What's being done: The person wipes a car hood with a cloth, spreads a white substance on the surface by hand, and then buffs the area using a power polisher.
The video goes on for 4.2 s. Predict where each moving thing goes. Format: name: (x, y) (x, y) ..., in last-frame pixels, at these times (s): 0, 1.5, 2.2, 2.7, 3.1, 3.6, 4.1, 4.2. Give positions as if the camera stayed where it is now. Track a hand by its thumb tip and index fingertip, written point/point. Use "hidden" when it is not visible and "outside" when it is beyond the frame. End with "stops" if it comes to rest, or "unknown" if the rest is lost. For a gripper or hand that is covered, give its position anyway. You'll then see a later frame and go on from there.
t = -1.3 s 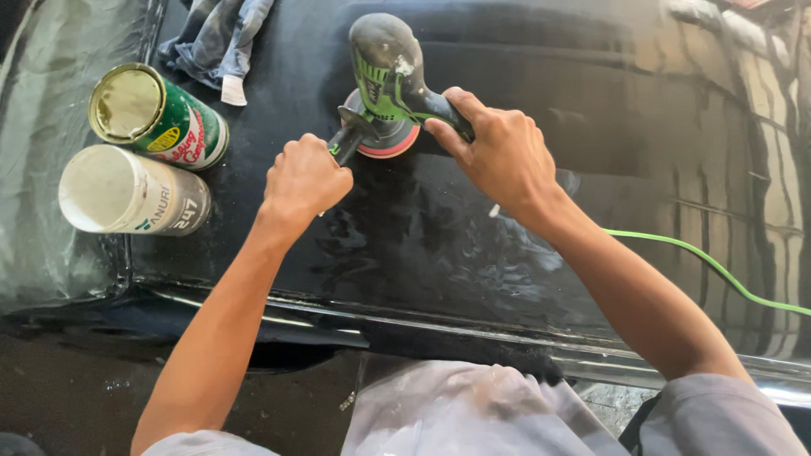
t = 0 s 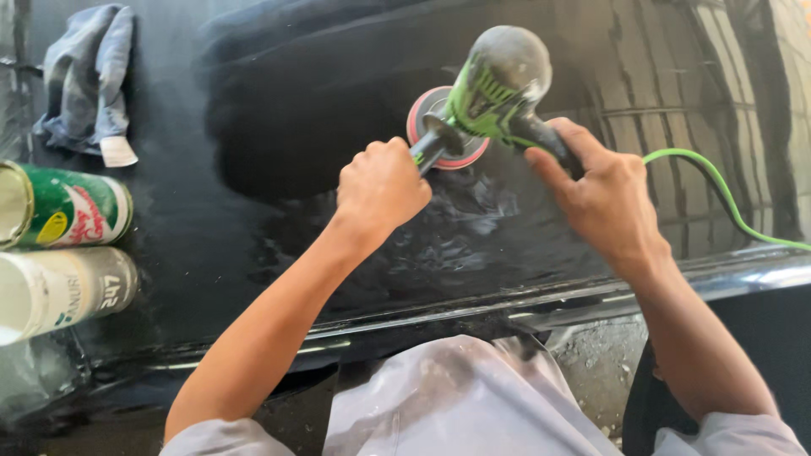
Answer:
green and black power polisher: (489, 96) (471, 137) (305, 177) (217, 240) (400, 188) (633, 173) (565, 216) (535, 230)
left hand: (410, 179)/(397, 169) (402, 216)/(392, 214) (265, 263)/(252, 265) (188, 314)/(159, 296) (349, 252)/(328, 230) (579, 199)/(547, 201) (506, 251)/(484, 240) (477, 270)/(458, 260)
right hand: (531, 153)/(544, 119) (510, 192)/(521, 163) (349, 216)/(358, 182) (281, 279)/(272, 229) (450, 246)/(456, 203) (656, 230)/(672, 211) (590, 281)/(611, 257) (564, 294)/(586, 268)

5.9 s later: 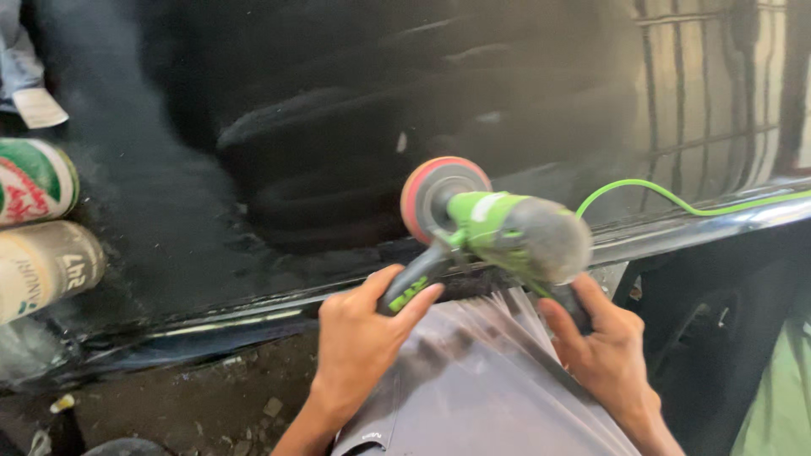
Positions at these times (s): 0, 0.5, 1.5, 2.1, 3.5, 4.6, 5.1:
green and black power polisher: (504, 229) (633, 224) (493, 283) (283, 330) (652, 201) (278, 259) (396, 215)
left hand: (435, 292)/(405, 271) (552, 259)/(517, 249) (418, 340)/(390, 315) (281, 397)/(263, 381) (583, 237)/(527, 239) (256, 338)/(247, 347) (348, 291)/(312, 318)
right hand: (543, 305)/(559, 279) (639, 302)/(659, 276) (534, 358)/(539, 333) (346, 383)/(327, 321) (672, 266)/(673, 246) (344, 318)/(345, 263) (457, 278)/(465, 229)

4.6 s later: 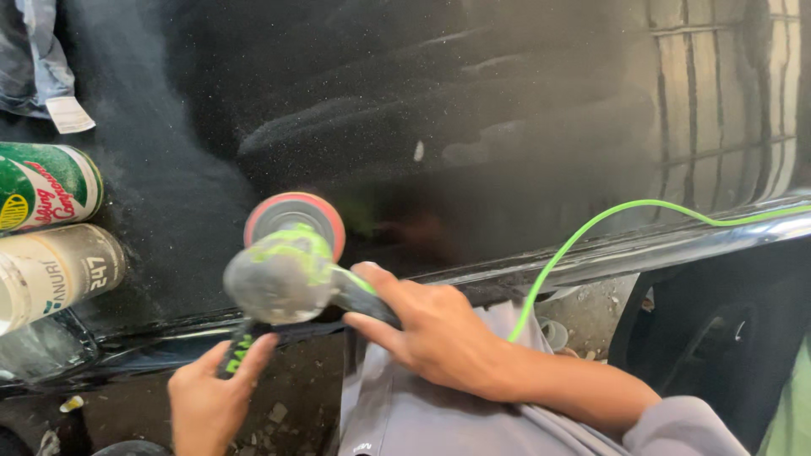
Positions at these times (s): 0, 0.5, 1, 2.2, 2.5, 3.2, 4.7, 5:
green and black power polisher: (289, 263) (407, 222) (637, 178) (504, 179) (365, 211) (429, 170) (393, 150) (254, 166)
left hand: (267, 341)/(257, 349) (358, 296)/(322, 322) (558, 225)/(514, 226) (435, 240)/(390, 254) (322, 276)/(299, 295) (375, 241)/(336, 268) (346, 219)/(318, 239) (230, 238)/(216, 273)
right hand: (354, 324)/(356, 269) (468, 286)/(476, 236) (659, 255)/(651, 238) (541, 258)/(561, 226) (424, 284)/(428, 224) (486, 246)/(501, 193) (443, 220)/(456, 166) (331, 227)/(325, 163)

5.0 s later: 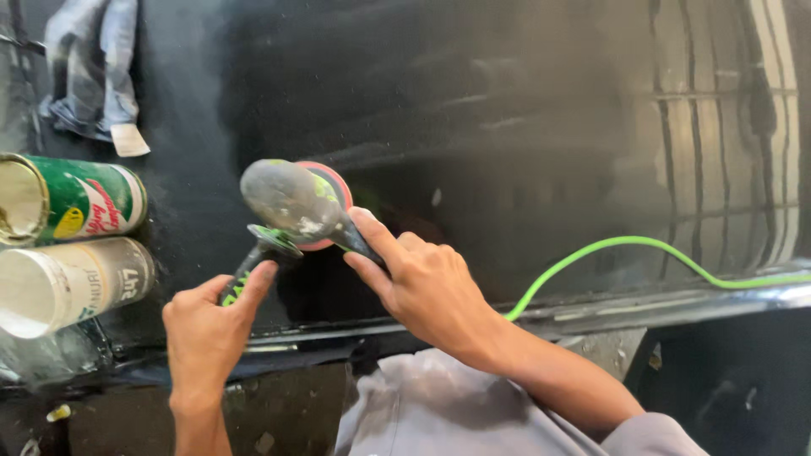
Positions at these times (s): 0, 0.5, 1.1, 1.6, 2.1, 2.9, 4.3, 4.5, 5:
green and black power polisher: (299, 206) (563, 183) (758, 139) (520, 140) (316, 146) (636, 92) (458, 61) (388, 66) (272, 83)
left hand: (267, 267)/(248, 297) (507, 230)/(447, 248) (678, 166)/(595, 163) (457, 195)/(404, 218) (283, 210)/(260, 252) (555, 136)/(480, 142) (402, 130)/(359, 161) (348, 138)/(314, 179) (262, 158)/(243, 207)
right hand: (359, 264)/(361, 210) (603, 263)/(627, 221) (766, 214)/(795, 189) (558, 212)/(579, 166) (366, 206)/(381, 155) (657, 165)/(672, 136) (508, 149)/(525, 90) (444, 150)/(453, 88) (328, 152)/(326, 89)

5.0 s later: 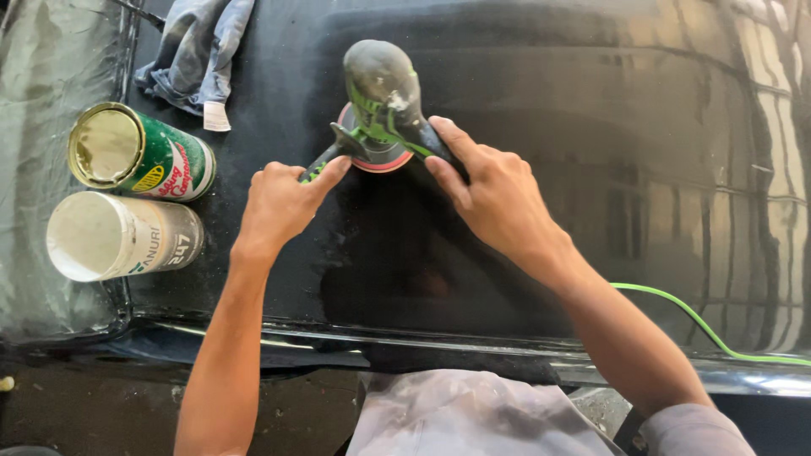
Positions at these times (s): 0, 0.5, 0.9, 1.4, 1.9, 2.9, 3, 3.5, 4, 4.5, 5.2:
green and black power polisher: (381, 101) (328, 92) (466, 63) (653, 82) (761, 102) (387, 30) (360, 28) (353, 22) (454, 9) (559, 16) (678, 43)
left hand: (345, 164)/(308, 207) (290, 154)/(262, 202) (408, 114)/(360, 155) (588, 110)/(518, 109) (695, 119)/(635, 102) (349, 70)/(313, 118) (324, 66)/(293, 116) (320, 30)/(288, 81) (420, 19)/(379, 63) (524, 19)/(477, 54) (655, 31)/(600, 56)
right hand: (430, 159)/(436, 111) (374, 136)/(378, 103) (507, 115)/(511, 83) (684, 137)/(690, 117) (773, 154)/(788, 143) (425, 54)/(436, 30) (397, 44)/(408, 20) (391, 8)/outside (501, 5)/(515, 10) (612, 20)/(620, 28) (747, 44)/(747, 55)

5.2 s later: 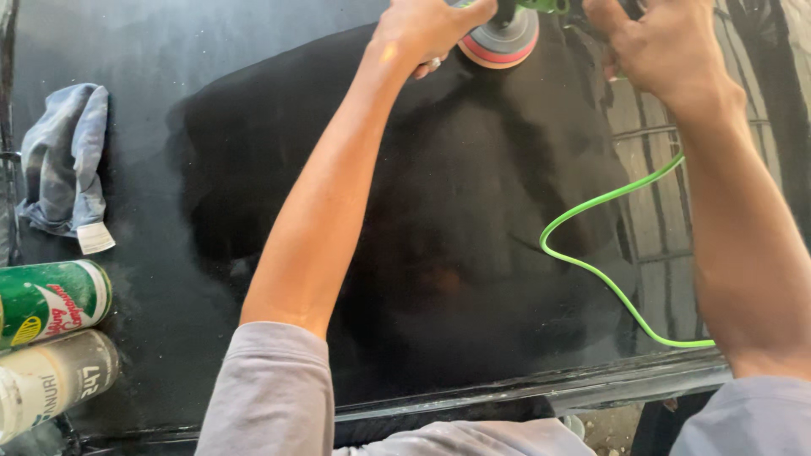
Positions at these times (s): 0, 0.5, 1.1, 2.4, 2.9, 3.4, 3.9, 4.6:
green and black power polisher: (517, 13) outside outside (336, 22) (277, 44) (236, 58) (192, 86) (143, 128)
left hand: (491, 2)/(444, 47) (589, 4)/outside (493, 6)/(454, 15) (316, 30)/(288, 23) (260, 48)/(235, 45) (219, 62)/(198, 61) (167, 83)/(175, 97) (98, 128)/(124, 165)
right hand: outside/(599, 6) (685, 17)/(697, 23) outside (377, 3)/outside (312, 19)/outside (263, 30)/(278, 8) (207, 47)/(232, 25) (178, 78)/(200, 66)

